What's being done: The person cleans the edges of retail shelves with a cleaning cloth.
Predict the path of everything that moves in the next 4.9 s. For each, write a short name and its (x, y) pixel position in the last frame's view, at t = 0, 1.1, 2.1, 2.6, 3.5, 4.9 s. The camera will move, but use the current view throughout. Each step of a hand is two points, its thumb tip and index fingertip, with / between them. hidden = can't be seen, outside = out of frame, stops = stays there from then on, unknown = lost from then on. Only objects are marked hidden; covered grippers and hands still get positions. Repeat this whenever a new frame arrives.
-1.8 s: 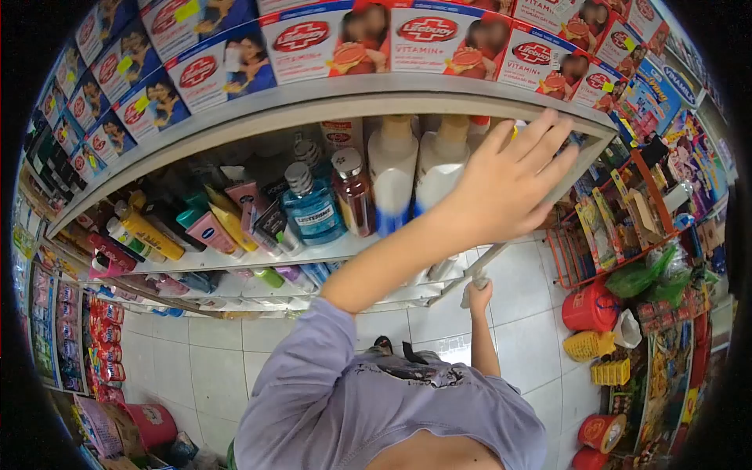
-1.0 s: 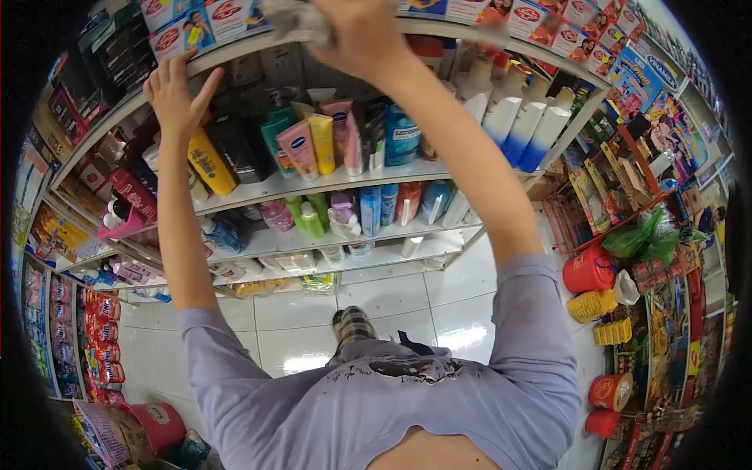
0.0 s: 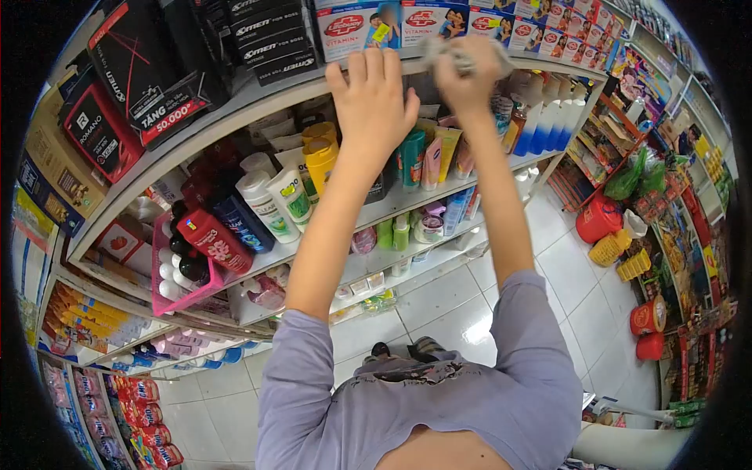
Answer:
gray cleaning cloth: (461, 56) (290, 102) (140, 194) (272, 111) (501, 57) (567, 66)
left hand: (410, 88)/(388, 55) (120, 207)/(103, 197) (115, 221)/(102, 200) (115, 221)/(101, 201) (114, 214)/(103, 197) (98, 205)/(107, 205)
right hand: (444, 56)/(449, 50) (254, 120)/(271, 108) (139, 200)/(133, 182) (265, 113)/(260, 99) (492, 61)/(496, 51) (550, 60)/(553, 57)

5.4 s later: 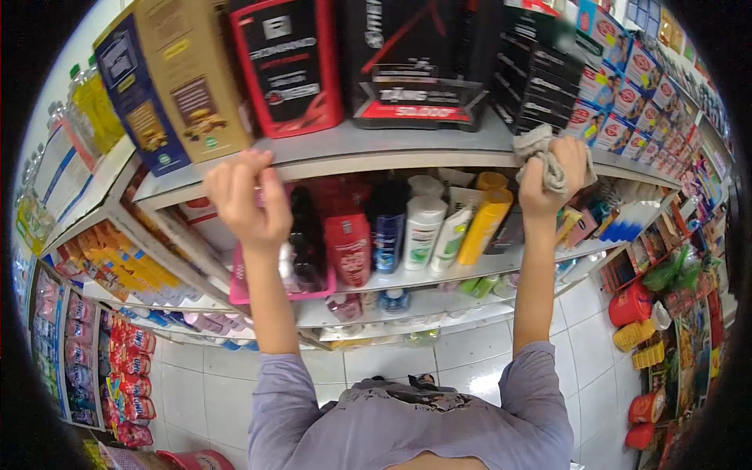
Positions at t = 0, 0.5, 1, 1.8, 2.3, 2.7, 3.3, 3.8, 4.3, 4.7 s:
gray cleaning cloth: (544, 159) (258, 165) (352, 143) (659, 187) (659, 201) (658, 209) (658, 218) (650, 227) (677, 194) (652, 222)
left hand: (269, 168)/(268, 158) (207, 273)/(202, 231) (284, 242)/(257, 190) (527, 148)/(516, 127) unknown
right hand: (534, 155)/(545, 160) (213, 200)/(225, 178) (282, 207)/(288, 184) (652, 185)/(659, 181) unknown

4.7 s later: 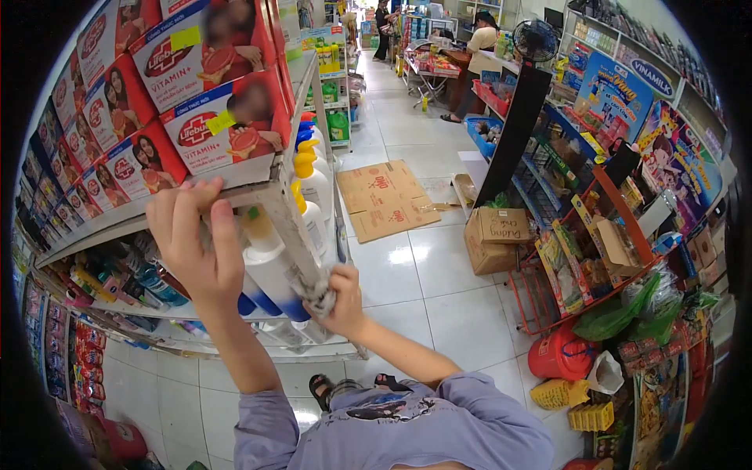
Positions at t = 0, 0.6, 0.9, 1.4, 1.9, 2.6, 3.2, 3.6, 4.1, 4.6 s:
gray cleaning cloth: (317, 294) (328, 312) (298, 268) (272, 221) (284, 255) (318, 297) (318, 294) (257, 204) (294, 267) (321, 301)
left hand: (210, 201)/(212, 184) (217, 204)/(214, 186) (221, 211)/(214, 187) (211, 202)/(217, 180) (208, 204)/(217, 173) (210, 212)/(211, 180) (216, 214)/(212, 184) (227, 216)/(217, 182) stops
right hand: (308, 298)/(326, 278) (317, 312)/(334, 295) (295, 271)/(311, 247) (276, 231)/(295, 201) (292, 251)/(307, 235) (310, 303)/(328, 286) (306, 298)/(327, 280) (270, 212)/(283, 175) (288, 276)/(308, 253) (316, 303)/(330, 294)

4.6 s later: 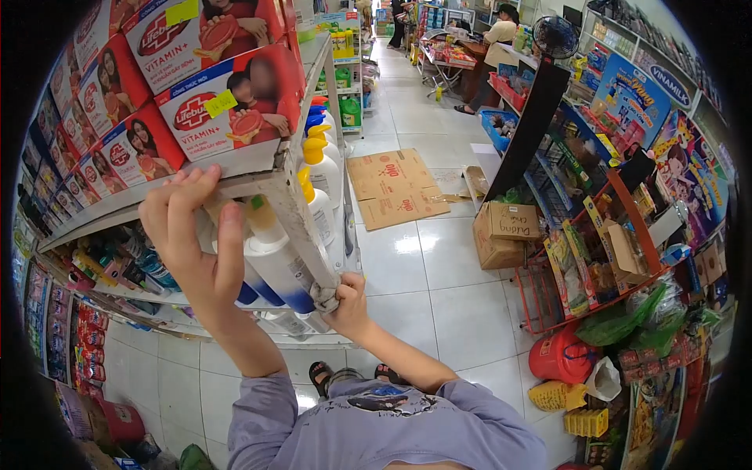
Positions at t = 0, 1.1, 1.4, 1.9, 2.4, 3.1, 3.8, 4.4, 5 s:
gray cleaning cloth: (325, 295) (295, 216) (286, 207) (315, 271) (303, 256) (306, 243) (284, 183) (281, 187) (338, 303)
right hand: (321, 296)/(336, 288) (282, 232)/(313, 194) (273, 222)/(305, 189) (301, 277)/(328, 264) (295, 267)/(324, 232) (293, 269)/(318, 226) (264, 220)/(289, 180) (265, 225)/(306, 164) (319, 309)/(342, 280)

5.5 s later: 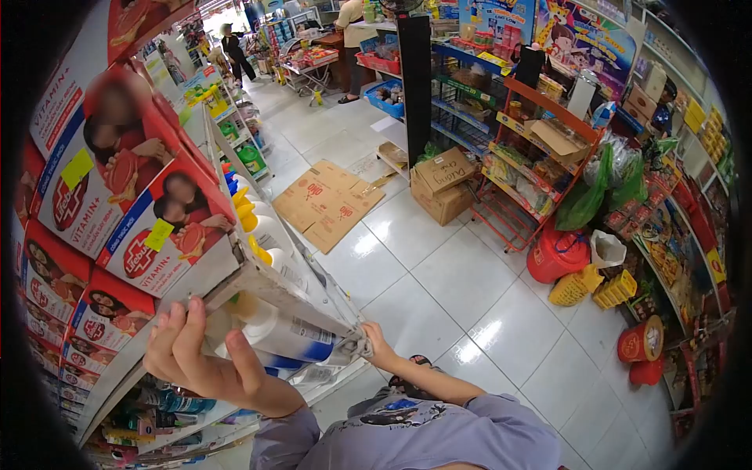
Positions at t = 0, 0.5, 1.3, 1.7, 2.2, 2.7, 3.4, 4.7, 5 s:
left hand: (229, 330)/(188, 298) (228, 330)/(184, 300) (196, 326)/(165, 289) (201, 328)/(160, 293) (195, 333)/(160, 295) (207, 331)/(166, 294) (210, 324)/(171, 291) (440, 418)/(380, 360) (416, 317)/(408, 288)
right hand: (354, 350)/(359, 327) (348, 346)/(350, 322) (354, 345)/(359, 334) (361, 346)/(366, 337) (363, 347)/(369, 336) (365, 350)/(372, 337) (346, 342)/(353, 322) (347, 343)/(349, 324) (351, 351)/(346, 327)

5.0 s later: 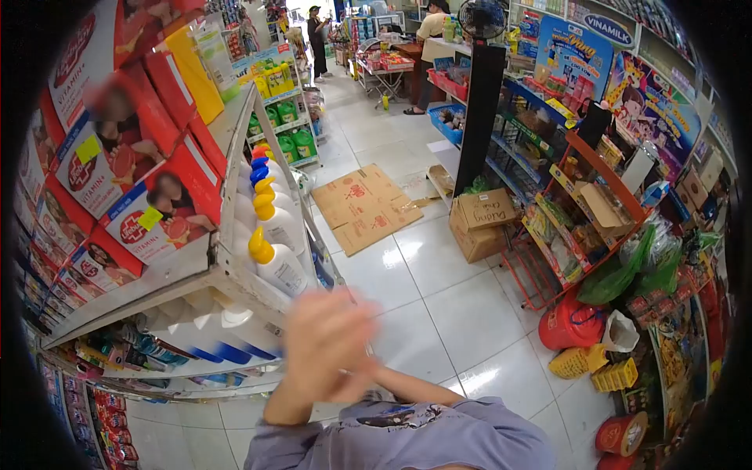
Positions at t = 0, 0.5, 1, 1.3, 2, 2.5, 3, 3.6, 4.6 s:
gray cleaning cloth: (337, 354) (346, 355) (353, 360) (355, 359) (355, 357) (351, 353) (356, 365) (332, 355) (330, 334)
left hand: (367, 367)/(362, 341) (286, 301)/(231, 311) (281, 309)/(229, 320) (279, 310)/(227, 326) (282, 309)/(231, 320) (284, 309)/(236, 317) (284, 308)/(234, 315) (285, 303)/(238, 309) (286, 305)/(241, 310)
right hand: (328, 361)/(331, 338) (344, 366)/(344, 346) (351, 368)/(352, 349) (351, 366)/(353, 349) (354, 367)/(354, 351) (346, 363)/(343, 339) (352, 369)/(351, 349) (325, 364)/(340, 342) (327, 327)/(328, 312)

